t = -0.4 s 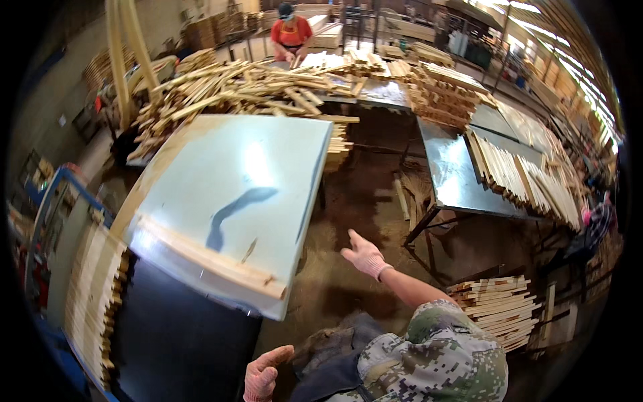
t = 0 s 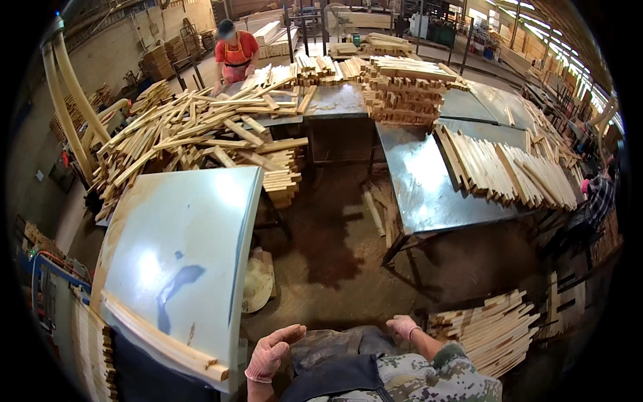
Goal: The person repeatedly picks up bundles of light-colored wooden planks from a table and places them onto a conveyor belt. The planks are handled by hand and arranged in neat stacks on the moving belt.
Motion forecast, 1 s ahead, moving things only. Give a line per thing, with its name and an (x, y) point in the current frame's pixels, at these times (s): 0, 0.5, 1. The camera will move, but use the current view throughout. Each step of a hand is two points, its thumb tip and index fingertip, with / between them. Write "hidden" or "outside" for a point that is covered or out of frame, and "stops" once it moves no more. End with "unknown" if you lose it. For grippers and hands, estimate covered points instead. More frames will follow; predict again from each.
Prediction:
left hand: (285, 344)/(297, 327) (306, 228)/(313, 228) (332, 167)/(327, 169)
right hand: (387, 323)/(390, 321) (381, 280)/(386, 280) (381, 225)/(386, 228)

